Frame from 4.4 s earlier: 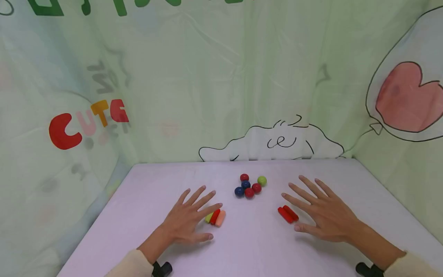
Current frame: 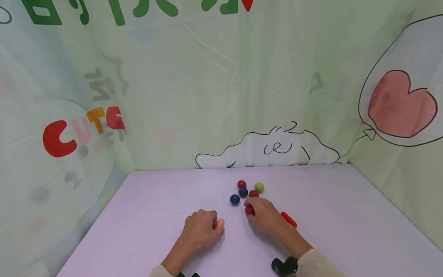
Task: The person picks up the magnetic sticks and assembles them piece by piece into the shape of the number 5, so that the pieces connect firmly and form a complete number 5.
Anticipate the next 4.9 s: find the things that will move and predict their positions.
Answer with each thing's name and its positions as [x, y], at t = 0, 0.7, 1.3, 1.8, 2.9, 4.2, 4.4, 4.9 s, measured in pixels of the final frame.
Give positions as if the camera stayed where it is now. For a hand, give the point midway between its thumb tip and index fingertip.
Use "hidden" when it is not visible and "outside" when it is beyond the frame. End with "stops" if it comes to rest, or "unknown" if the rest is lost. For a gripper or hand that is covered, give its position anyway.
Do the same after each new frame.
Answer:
red magnetic ball: [250, 210] [254, 217] [258, 221] stops
pink magnetic stick: [220, 224] [220, 224] [222, 224] [228, 226] [242, 222] [246, 223] stops
left hand: [227, 226] [227, 226] [231, 228] [235, 228] [253, 223] [256, 223] [254, 222] [250, 220]
right hand: [255, 212] [260, 218] [264, 221] stops

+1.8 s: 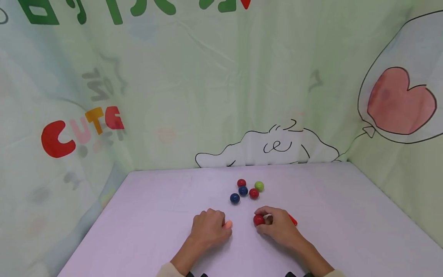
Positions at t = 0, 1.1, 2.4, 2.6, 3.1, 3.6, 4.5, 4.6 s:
pink magnetic stick: [228, 225] [242, 221] [247, 221] stops
left hand: [236, 227] [253, 222] [256, 222] [255, 221] [250, 219] [239, 215] [229, 215] [228, 215]

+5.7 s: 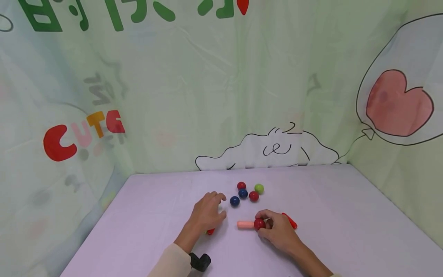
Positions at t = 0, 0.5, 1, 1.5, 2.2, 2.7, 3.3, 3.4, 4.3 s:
blue magnetic ball: [235, 202] [235, 202] [235, 203] [232, 206] [231, 215] [231, 219] stops
left hand: [236, 206] [245, 201] [248, 206] [246, 207] [244, 215] [245, 219] [241, 220] [240, 220] [226, 227]

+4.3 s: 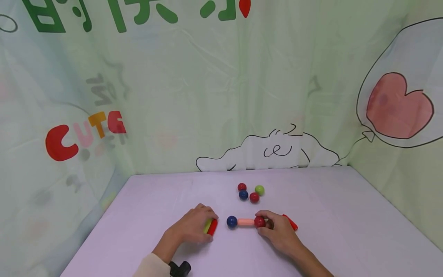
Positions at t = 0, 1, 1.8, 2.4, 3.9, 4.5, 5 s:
red magnetic stick: [213, 227] [217, 229] [224, 232] [230, 234] stops
left hand: [227, 228] [230, 230] [237, 234] [243, 232] [246, 219] stops
right hand: [267, 222] [267, 222] [267, 222] [266, 222] [283, 209] [294, 218] [296, 221]

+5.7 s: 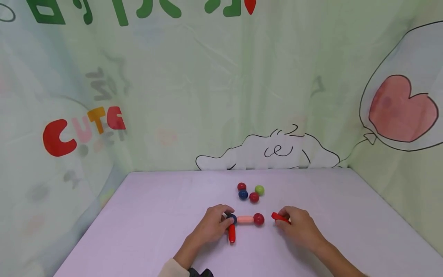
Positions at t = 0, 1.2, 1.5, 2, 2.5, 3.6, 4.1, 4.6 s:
red magnetic ball: [254, 197] [254, 197] [254, 197] [254, 197] [255, 200] [252, 207] [248, 218] [247, 233]
red magnetic stick: [280, 218] [274, 225] [278, 230] stops
right hand: [287, 220] [282, 223] [276, 209] [265, 199] [261, 205] [256, 209] [252, 220] [253, 236]

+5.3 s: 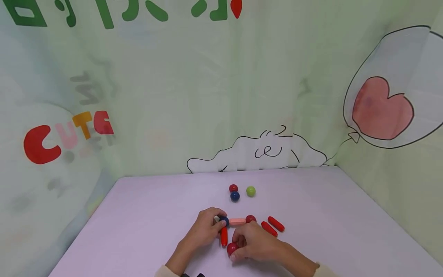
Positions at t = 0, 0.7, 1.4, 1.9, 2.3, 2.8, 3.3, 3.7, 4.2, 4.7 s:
red magnetic stick: [269, 229] [269, 229] [269, 229] [269, 229] [268, 228] [266, 230] [252, 236] [246, 243] [241, 249] [240, 250]
right hand: [242, 251] [238, 257] [267, 226] [281, 228] [280, 233] [277, 234] [264, 239] [259, 246] [253, 252] [252, 251]

